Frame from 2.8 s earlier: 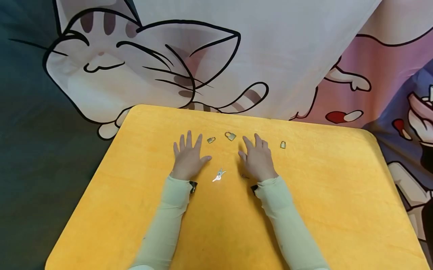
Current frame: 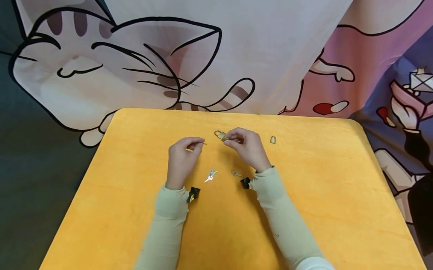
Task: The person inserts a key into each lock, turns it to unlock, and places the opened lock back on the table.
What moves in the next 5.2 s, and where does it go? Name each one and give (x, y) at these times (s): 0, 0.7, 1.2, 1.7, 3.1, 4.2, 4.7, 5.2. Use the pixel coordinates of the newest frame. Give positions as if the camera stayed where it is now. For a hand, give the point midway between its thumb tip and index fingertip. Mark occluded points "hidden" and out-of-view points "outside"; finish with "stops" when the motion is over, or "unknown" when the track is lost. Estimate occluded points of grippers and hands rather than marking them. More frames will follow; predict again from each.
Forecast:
small brass padlock: (225, 140) (231, 144) stops
small single key: (204, 143) (223, 144) (223, 144) (224, 144) (226, 146) stops
left hand: (202, 142) (221, 142) (222, 143) (223, 143) (224, 148) (228, 149) stops

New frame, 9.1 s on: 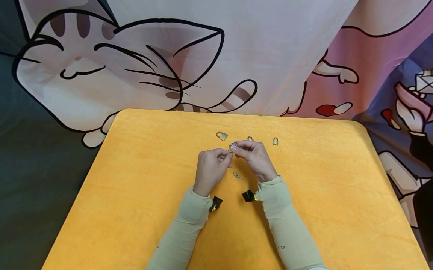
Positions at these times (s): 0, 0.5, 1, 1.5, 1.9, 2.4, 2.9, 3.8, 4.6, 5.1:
small brass padlock: (231, 146) (231, 146) (230, 147) (230, 148) (230, 148) (227, 149) (211, 146) (195, 144) stops
small single key: (231, 153) (230, 153) (229, 153) (228, 153) (228, 153) (225, 154) (211, 152) (196, 150) stops
left hand: (232, 155) (231, 155) (230, 156) (230, 156) (229, 156) (226, 154) (200, 156) (207, 170) (214, 176) (213, 177)
right hand: (231, 147) (230, 147) (229, 148) (229, 146) (230, 147) (228, 148) (210, 144) (193, 145) (204, 136) (219, 136)

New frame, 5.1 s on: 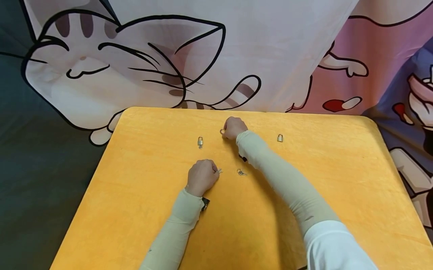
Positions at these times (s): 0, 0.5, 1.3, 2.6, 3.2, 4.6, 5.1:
larger brass padlock: (224, 132) (225, 133) (232, 137) (237, 142) stops
bunch of silver keys: (219, 171) (218, 171) (220, 167) (232, 158) stops
left hand: (216, 174) (215, 174) (220, 167) (233, 158) stops
right hand: (223, 133) (224, 135) (232, 137) (240, 141) stops

